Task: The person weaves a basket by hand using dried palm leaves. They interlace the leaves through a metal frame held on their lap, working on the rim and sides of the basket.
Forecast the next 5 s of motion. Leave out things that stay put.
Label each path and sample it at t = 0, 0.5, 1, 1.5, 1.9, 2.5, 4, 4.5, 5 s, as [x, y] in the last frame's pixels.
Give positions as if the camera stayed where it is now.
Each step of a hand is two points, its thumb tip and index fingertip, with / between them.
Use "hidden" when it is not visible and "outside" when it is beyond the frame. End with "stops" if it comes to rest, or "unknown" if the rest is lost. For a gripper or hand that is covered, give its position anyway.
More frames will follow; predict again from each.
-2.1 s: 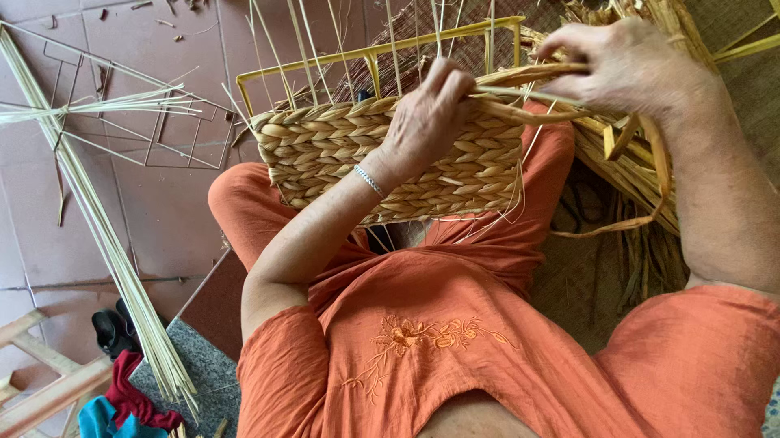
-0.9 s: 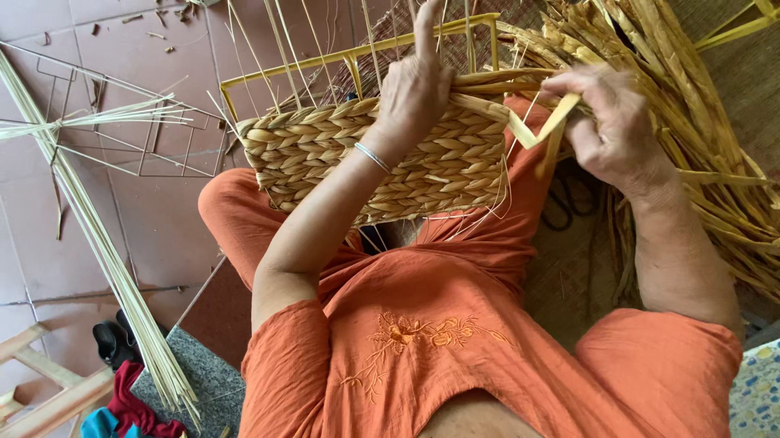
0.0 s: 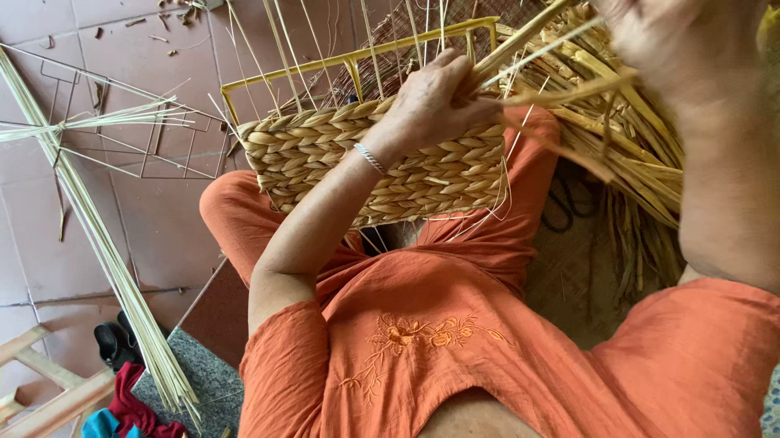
woven basket on yellow metal frame: [372, 137] [374, 137] [374, 131] [373, 135] [370, 136] [367, 131] [396, 137] [390, 119] [388, 115]
bunch of thin pale sticks: hidden hidden hidden hidden hidden hidden [668, 359] [668, 359] [645, 354]
left hand: [488, 108]/[464, 98] [467, 88]/[464, 82] [470, 66]/[454, 23] [489, 95]/[492, 78] [481, 53]/[470, 54] [468, 70]/[473, 67] [456, 45]/[455, 63] [444, 28]/[445, 38] [444, 19]/[446, 31]

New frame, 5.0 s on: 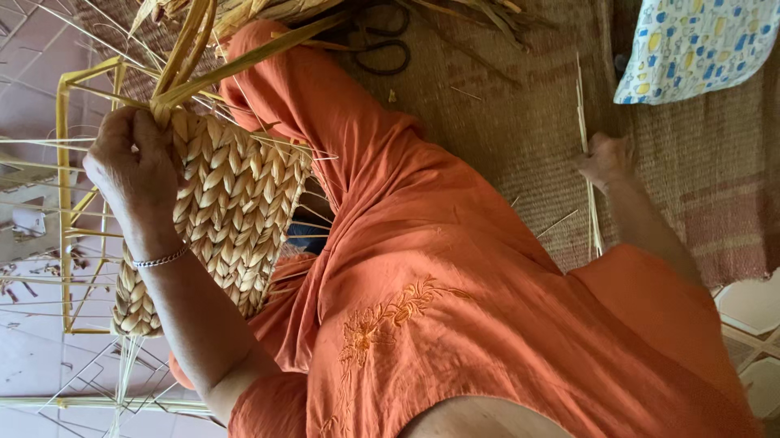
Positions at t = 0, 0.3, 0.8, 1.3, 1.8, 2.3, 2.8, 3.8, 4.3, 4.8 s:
woven basket on yellow metal frame: [193, 213] [195, 209] [195, 200] [195, 201] [195, 204] [198, 203] [223, 210] [223, 219] stops
bunch of thin pale sticks: [587, 164] [542, 98] [433, 31] [423, 44] [416, 54] stops
single thin pale stick: hidden hidden hidden hidden [471, 26] [463, 33] [388, 81] [326, 141] [339, 156] [314, 138]
left hand: [134, 115]/[151, 117] [142, 116]/[152, 108] [158, 111]/[158, 104] [161, 115]/[160, 108] [161, 120]/[160, 111] [170, 120]/[169, 107] [239, 108]/[224, 95] [197, 54]/[219, 72] [301, 45]/[299, 38] unknown
right hand: [579, 160]/[589, 158] [544, 109]/[549, 107] outside [465, 12]/[467, 13] outside/[483, 3] [469, 2]/outside [391, 73]/[390, 76] [337, 148]/[323, 140] [337, 146]/[319, 143] [274, 128]/[263, 130]

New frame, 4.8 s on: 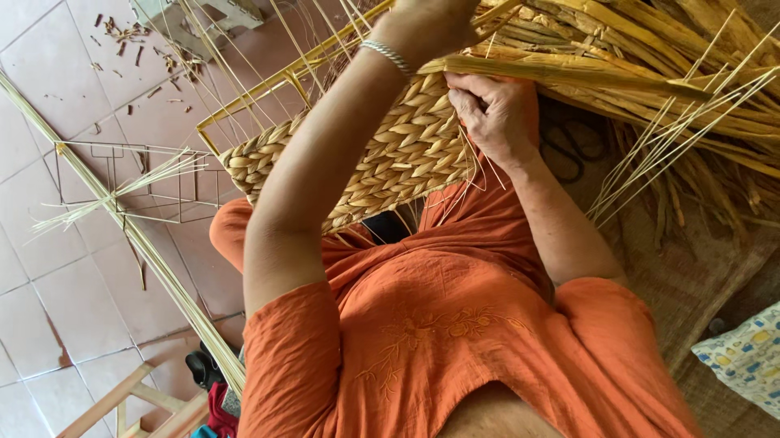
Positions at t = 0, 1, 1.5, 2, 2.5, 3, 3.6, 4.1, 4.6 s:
woven basket on yellow metal frame: [347, 134] [333, 126] [334, 128] [331, 138] [330, 142] [334, 144] [344, 138] stops
dried palm leaf strand: hidden hidden hidden outside outside [351, 29] [301, 136] [283, 137] [290, 191]
dried palm leaf strand: [573, 75] [411, 41] [508, 92] [493, 96] [493, 112] [505, 134] [529, 105] [519, 75] [509, 30]
right hand: [456, 90]/[445, 85] [438, 10]/[439, 26] [444, 1]/[430, 21] [417, 7]/[403, 19] [413, 24]/outside [427, 36]/[425, 32] [469, 1]/outside [421, 41]/[419, 29] [430, 31]/[417, 19]

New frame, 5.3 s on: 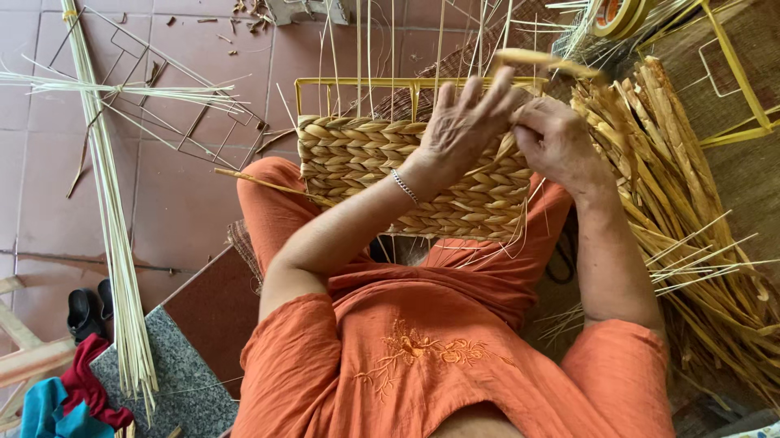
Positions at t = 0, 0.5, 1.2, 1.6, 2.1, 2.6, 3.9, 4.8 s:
dried palm leaf strand: [347, 203] [381, 206] [364, 182] [400, 52] [406, 49] [343, 88] [369, 119] [420, 173]
dried palm leaf strand: [542, 61] [417, 139] [386, 111] [372, 119] [409, 167] [415, 177] [430, 55] [374, 93]
left hand: [482, 124]/[512, 85] [392, 147]/[384, 153] [416, 156]/[433, 143] [482, 111]/[484, 99] [437, 87]/[450, 108] [416, 118]/[410, 117] [491, 89]/[481, 87] [420, 116]/[422, 109]
right hand: [512, 121]/[512, 123] [506, 109]/[515, 106] [513, 115]/[507, 110] [513, 107]/[512, 108] [506, 97]/[505, 97] [499, 101]/[501, 110] [501, 113]/[499, 114] [479, 107]/[480, 115]

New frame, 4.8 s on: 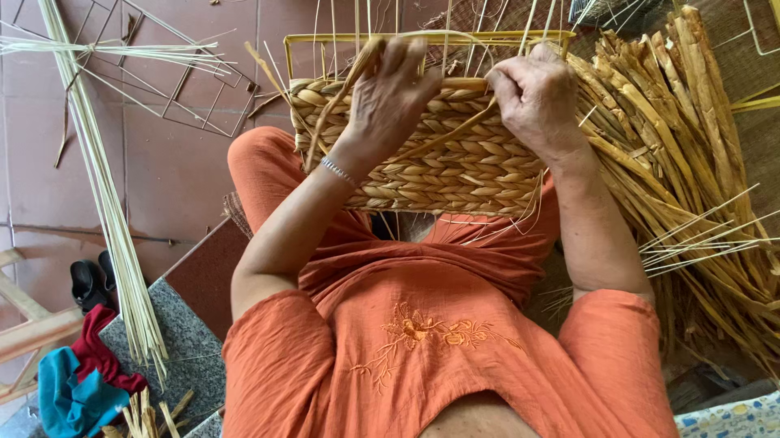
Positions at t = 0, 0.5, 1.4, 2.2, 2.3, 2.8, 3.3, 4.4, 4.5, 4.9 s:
woven basket on yellow metal frame: [422, 128] [425, 128] [427, 129] [423, 129] [422, 129] [428, 127] [430, 127] [432, 130] [435, 129] [443, 127]
dried palm leaf strand: [427, 146] [432, 143] [419, 20] [328, 70] [435, 70] [376, 96] [394, 90] [416, 114] [429, 110] [402, 103]
dried palm leaf strand: [378, 55] [389, 93] [372, 115] [425, 151] [425, 148] [414, 157] [382, 107] [399, 76] [409, 85] [380, 83]
left hand: [428, 82]/[431, 74] [359, 101]/[356, 101] [460, 76]/[464, 60] [431, 91]/[438, 67] [416, 82]/[415, 55] [312, 103]/[303, 103] [377, 112]/[382, 95] [406, 86]/[398, 57] [391, 86]/[387, 78] [359, 104]/[347, 104]
right hand: [495, 72]/[494, 81] [501, 54]/[503, 58] [495, 71]/[494, 72] [472, 77]/[470, 79] [471, 78]/[470, 78] [482, 56]/[482, 66] [466, 78]/[457, 68] [459, 75]/[454, 79] [463, 65]/[460, 71] [547, 79]/[544, 75]

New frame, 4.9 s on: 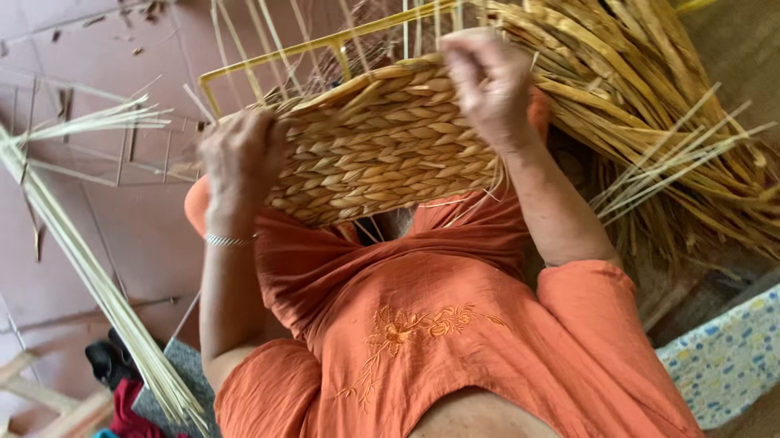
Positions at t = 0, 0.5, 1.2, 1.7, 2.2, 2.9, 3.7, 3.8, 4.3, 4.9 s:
dried palm leaf strand: [335, 103] [286, 121] [286, 121] [286, 121] [286, 121] [286, 121] hidden hidden hidden hidden
dried palm leaf strand: [303, 91] [266, 100] [266, 100] [266, 100] [258, 100] [244, 101] [218, 116] stops
long thick dried palm leaf: hidden hidden [376, 89] [176, 159] [166, 134] [246, 127] [257, 128] [264, 128] [277, 151] [279, 153]
left hand: [280, 123]/[269, 127] [139, 152]/[131, 147] [321, 83]/[336, 59] unknown
right hand: [454, 44]/[450, 42] [574, 31]/[575, 38] [406, 88]/[404, 96] [369, 103]/[372, 104] [379, 55]/[382, 56] [377, 43]/[378, 39] [362, 44]/[358, 37] [356, 47]/[356, 43] [358, 90]/[367, 85] [371, 44]/[367, 36]

